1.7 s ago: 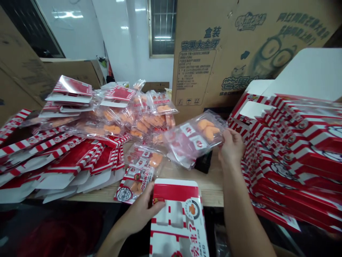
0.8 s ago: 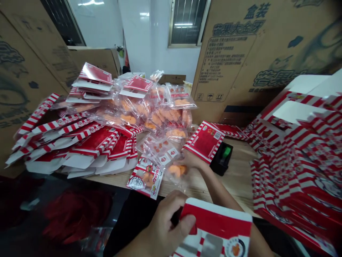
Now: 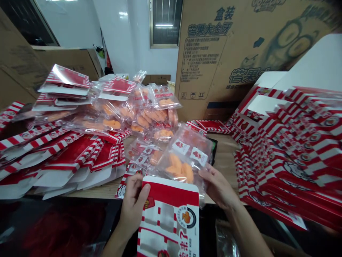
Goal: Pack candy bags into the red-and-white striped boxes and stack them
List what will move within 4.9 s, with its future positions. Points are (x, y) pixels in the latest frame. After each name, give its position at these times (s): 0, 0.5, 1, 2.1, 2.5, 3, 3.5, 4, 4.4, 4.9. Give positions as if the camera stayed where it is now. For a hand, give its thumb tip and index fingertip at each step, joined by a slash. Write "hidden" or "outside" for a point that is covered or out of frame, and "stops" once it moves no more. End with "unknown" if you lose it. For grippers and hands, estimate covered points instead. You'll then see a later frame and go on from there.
red-and-white striped window box: (169, 230) (176, 228) (189, 235) (122, 178) (134, 167) stops
clear candy bag: (184, 158) (190, 161) (200, 176) (123, 180) hidden hidden hidden hidden hidden hidden
clear candy bag: (145, 153) (145, 153) (145, 153) (153, 155) (204, 155) (208, 178) (244, 197) (311, 197) (269, 154) (202, 168)
red-and-white striped window box: (196, 129) (196, 129) (196, 129) (196, 129) (196, 129) (196, 129) (192, 127) (188, 125) (190, 225) (186, 242)
left hand: (147, 183)/(145, 181) (155, 183)/(152, 180) (171, 196)/(166, 202) (109, 151)/(95, 141) (148, 148)/(141, 137) (189, 158)/(188, 161) unknown
right hand: (197, 171)/(193, 164) (203, 186)/(196, 179) (215, 151)/(211, 147) (164, 156)/(168, 161) (219, 173)/(221, 169) (210, 186)/(206, 173) (234, 200)/(228, 196) (260, 203)/(260, 199) (237, 163)/(233, 156) (208, 172)/(201, 168)

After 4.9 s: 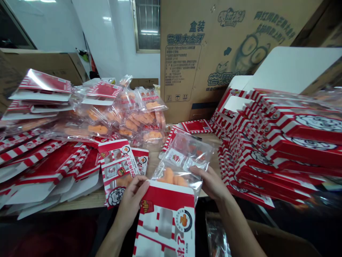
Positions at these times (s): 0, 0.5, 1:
clear candy bag: (182, 163) (182, 168) (162, 228)
left hand: (148, 180)/(146, 182) (157, 185)/(153, 195) (147, 179)/(142, 191)
right hand: (190, 167)/(185, 164) (193, 146)/(192, 137) (182, 199)/(173, 196)

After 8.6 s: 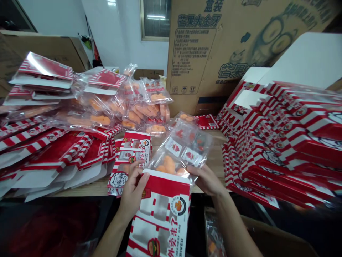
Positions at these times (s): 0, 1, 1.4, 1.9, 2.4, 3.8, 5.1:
red-and-white striped window box: (159, 221) (164, 215) (139, 189) (129, 156) stops
clear candy bag: (179, 153) (161, 217) (137, 191) hidden hidden hidden hidden
red-and-white striped window box: (106, 81) (106, 81) (106, 81) (106, 81) (106, 81) (160, 214) (177, 226)
clear candy bag: (184, 119) (184, 119) (184, 119) (179, 128) (188, 129) (184, 142) (191, 163)
left hand: (147, 171)/(147, 178) (147, 175)/(145, 187) (119, 139)/(117, 148) (101, 132)/(103, 127) (64, 103)/(69, 99) (154, 163)/(157, 167) (164, 198)/(163, 204)
right hand: (188, 167)/(182, 160) (190, 189)/(176, 196) (189, 157)/(181, 157) (184, 132)/(181, 132) (212, 121)/(211, 122) (191, 143)/(187, 140) (209, 137)/(208, 124)

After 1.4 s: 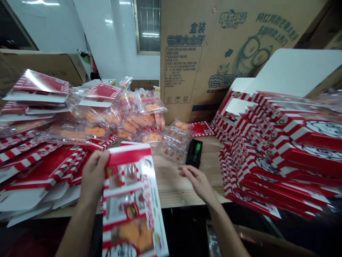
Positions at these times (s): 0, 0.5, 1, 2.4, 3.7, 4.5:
red-and-white striped window box: (131, 207) (119, 172) (119, 172) (119, 172) (119, 172) hidden
red-and-white striped window box: (100, 94) (100, 94) (100, 94) (156, 234) (175, 247) (130, 186)
clear candy bag: (177, 137) (174, 137) (180, 140) (175, 154) (184, 175) (125, 192)
left hand: (112, 152)/(110, 162) (95, 145)/(97, 140) (57, 118)/(63, 114) (148, 176)/(150, 180) (158, 215)/(157, 222) (109, 139)/(109, 145)
right hand: (184, 167)/(177, 167) (180, 140)/(176, 141) (203, 131)/(203, 131) (184, 154)/(181, 150) (200, 147)/(199, 133) (179, 153)/(176, 148)

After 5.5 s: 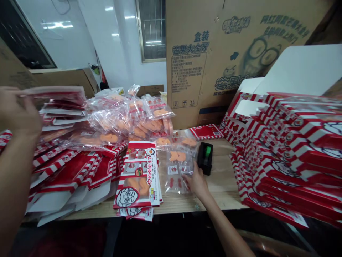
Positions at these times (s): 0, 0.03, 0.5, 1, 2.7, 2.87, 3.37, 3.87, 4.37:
red-and-white striped window box: hidden hidden hidden (119, 223) outside outside (182, 248) (153, 198) (139, 174)
clear candy bag: (179, 170) (179, 170) (189, 168) (207, 216) (199, 184) (180, 210) (173, 214) hidden hidden
clear candy bag: (186, 142) (186, 142) (186, 142) (186, 142) (186, 142) (186, 142) (186, 142) (183, 151) (184, 150)
right hand: (186, 173)/(192, 160) (186, 173)/(192, 160) (197, 171)/(194, 165) (232, 211)/(238, 199) (209, 155)/(201, 145) (206, 186)/(193, 186) (217, 200)/(195, 220) (185, 144)/(184, 144) (195, 138)/(197, 135)

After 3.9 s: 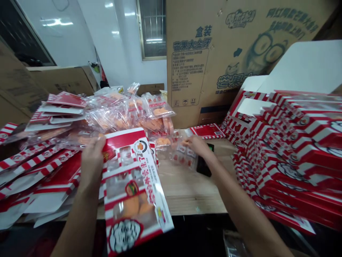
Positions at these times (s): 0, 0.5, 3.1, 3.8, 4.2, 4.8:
red-and-white striped window box: (152, 204) (137, 176) (132, 183) stops
red-and-white striped window box: (206, 131) (205, 130) (112, 234) outside outside outside
clear candy bag: (183, 151) (184, 150) (183, 143) (211, 162) (215, 154) (222, 141)
right hand: (186, 145)/(184, 144) (196, 137)/(198, 134) (189, 136)/(189, 138) (227, 159)/(231, 159) unknown

